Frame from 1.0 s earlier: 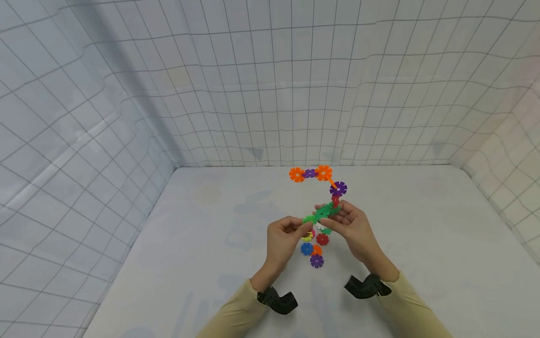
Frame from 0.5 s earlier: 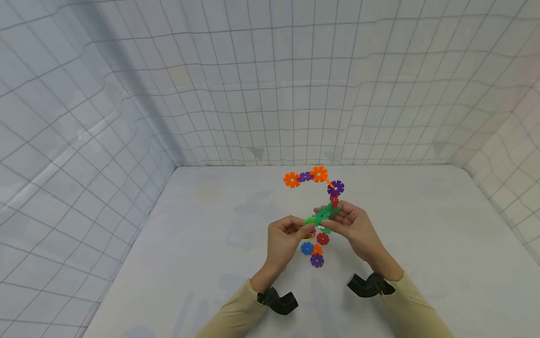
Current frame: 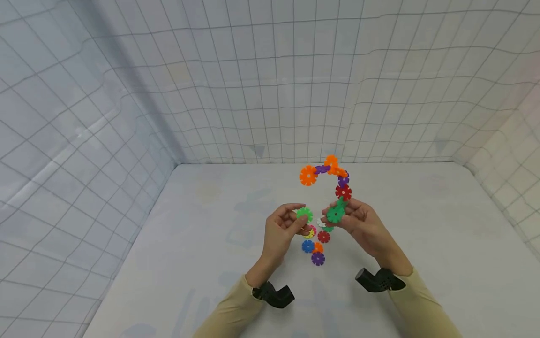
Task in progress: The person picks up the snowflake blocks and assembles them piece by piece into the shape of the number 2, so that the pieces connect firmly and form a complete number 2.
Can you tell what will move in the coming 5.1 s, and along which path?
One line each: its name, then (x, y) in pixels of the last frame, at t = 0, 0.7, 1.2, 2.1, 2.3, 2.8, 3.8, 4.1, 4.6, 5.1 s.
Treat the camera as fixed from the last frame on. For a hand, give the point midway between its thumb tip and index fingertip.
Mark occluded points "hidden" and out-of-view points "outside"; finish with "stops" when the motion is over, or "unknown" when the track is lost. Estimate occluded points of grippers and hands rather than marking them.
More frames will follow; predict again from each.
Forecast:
multicolored snowflake block chain: (343, 180) (328, 192) (325, 197) (330, 191) (330, 191) (327, 192) (330, 194) (330, 196) (324, 191) (336, 183)
dark green snowflake block: (335, 214) (319, 222) (316, 225) (312, 222) (314, 220) (311, 223) (314, 224) (313, 225) (314, 222) (324, 214)
left hand: (298, 213) (310, 226) (307, 228) (306, 223) (306, 223) (305, 222) (304, 222) (303, 222) (305, 220) (297, 214)
right hand: (325, 213) (316, 224) (312, 223) (315, 215) (314, 214) (313, 217) (316, 220) (315, 223) (310, 218) (317, 214)

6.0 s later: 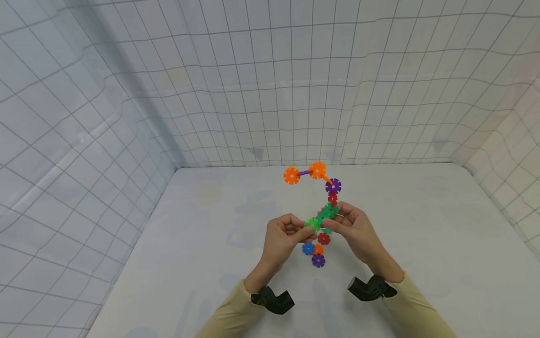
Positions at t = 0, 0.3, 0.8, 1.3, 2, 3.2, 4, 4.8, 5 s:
multicolored snowflake block chain: (333, 187) (334, 187) (332, 189) (330, 190) (319, 192) (336, 186) (334, 186) (344, 188) (342, 189)
right hand: (315, 218) (315, 219) (314, 220) (314, 221) (311, 223) (317, 216) (317, 216) (323, 210) (321, 212)

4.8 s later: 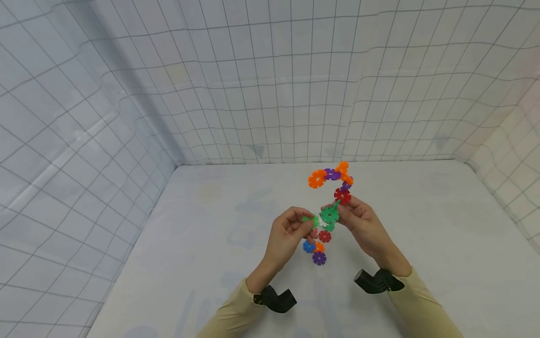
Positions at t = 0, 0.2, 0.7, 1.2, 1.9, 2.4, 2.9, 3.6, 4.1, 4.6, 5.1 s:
multicolored snowflake block chain: (346, 186) (344, 187) (329, 195) (321, 192) (329, 187) (329, 187) (335, 186) (335, 187) (332, 190) (331, 194) (329, 197)
light green snowflake block: (312, 221) (316, 226) (317, 229) (311, 220) (309, 209) (305, 208) (313, 215) (312, 212) (310, 216) (311, 220) (312, 223)
dark green snowflake block: (329, 215) (327, 219) (324, 223) (316, 222) (304, 215) (310, 214) (318, 218) (318, 216) (315, 221) (316, 226) (318, 227)
right hand: (324, 208) (322, 210) (316, 213) (313, 217) (318, 213) (318, 212) (319, 212) (319, 211) (316, 215) (319, 220) (321, 224)

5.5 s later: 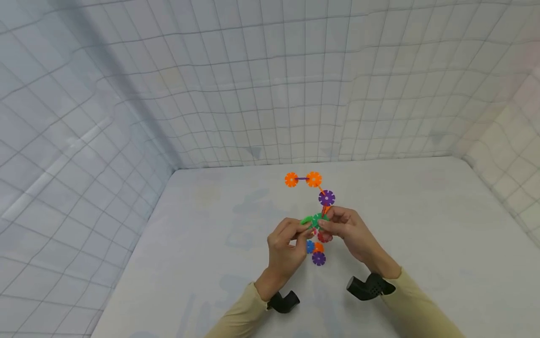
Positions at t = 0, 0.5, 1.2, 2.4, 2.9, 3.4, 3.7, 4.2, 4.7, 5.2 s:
multicolored snowflake block chain: (327, 198) (321, 190) (343, 180) (329, 188) (332, 181) (337, 177) (339, 176) (330, 181) stops
dark green snowflake block: (313, 225) (312, 221) (324, 208) (320, 216) (323, 212) (327, 210) (326, 210) (321, 214) stops
left hand: (303, 224) (302, 224) (294, 215) (299, 221) (296, 220) (298, 222) (300, 223) (301, 227) stops
right hand: (313, 224) (306, 219) (316, 208) (310, 217) (313, 210) (319, 207) (318, 209) (314, 213) stops

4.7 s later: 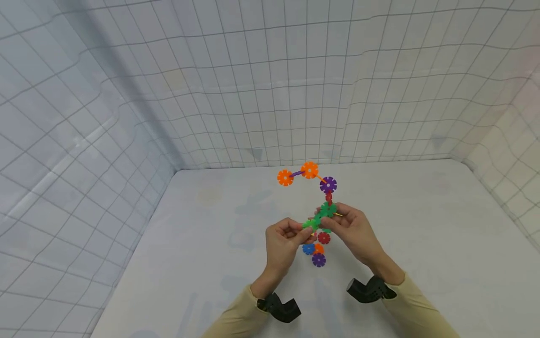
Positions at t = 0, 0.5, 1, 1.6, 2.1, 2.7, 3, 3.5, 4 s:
multicolored snowflake block chain: (328, 185) (326, 184) (312, 180) (326, 176) (336, 171) (336, 172) (333, 177) stops
light green snowflake block: (311, 223) (313, 223) (308, 221) (320, 215) (328, 208) (328, 211) (325, 214) stops
dark green snowflake block: (320, 216) (322, 216) (313, 212) (326, 207) (335, 201) (334, 203) (331, 207) stops
blue snowflake block: (308, 249) (308, 249) (308, 249) (308, 249) (306, 244) (308, 243) (315, 231) stops
left hand: (301, 230) (303, 229) (295, 221) (300, 226) (303, 245) (298, 243) (303, 231) (303, 228) (307, 231)
right hand: (312, 217) (312, 215) (308, 220) (313, 218) (321, 211) (322, 213) (319, 215) stops

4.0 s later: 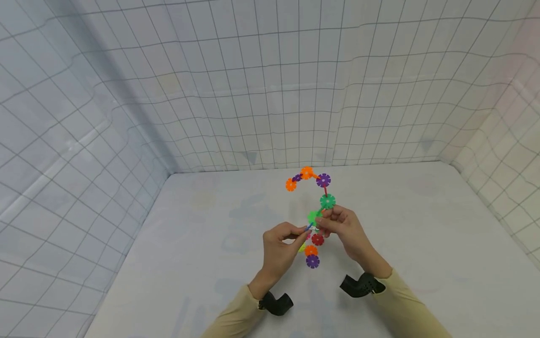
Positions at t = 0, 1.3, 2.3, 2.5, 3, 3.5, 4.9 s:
multicolored snowflake block chain: (323, 180) (316, 178) (322, 171) (322, 169) (321, 168) (325, 169) (339, 169)
light green snowflake block: (315, 218) (311, 216) (320, 208) stops
dark green snowflake block: (321, 210) (317, 208) (325, 201) (325, 200) (325, 199) (326, 201) (332, 200)
blue snowflake block: (309, 227) (306, 226) (316, 220) (317, 220) (318, 221) (317, 220) (318, 216)
yellow snowflake block: hidden hidden (291, 233) (290, 232) (305, 230) (308, 232) (304, 226)
left hand: (300, 232) (300, 231) (284, 232) (281, 233) (294, 232) (298, 234) (294, 229)

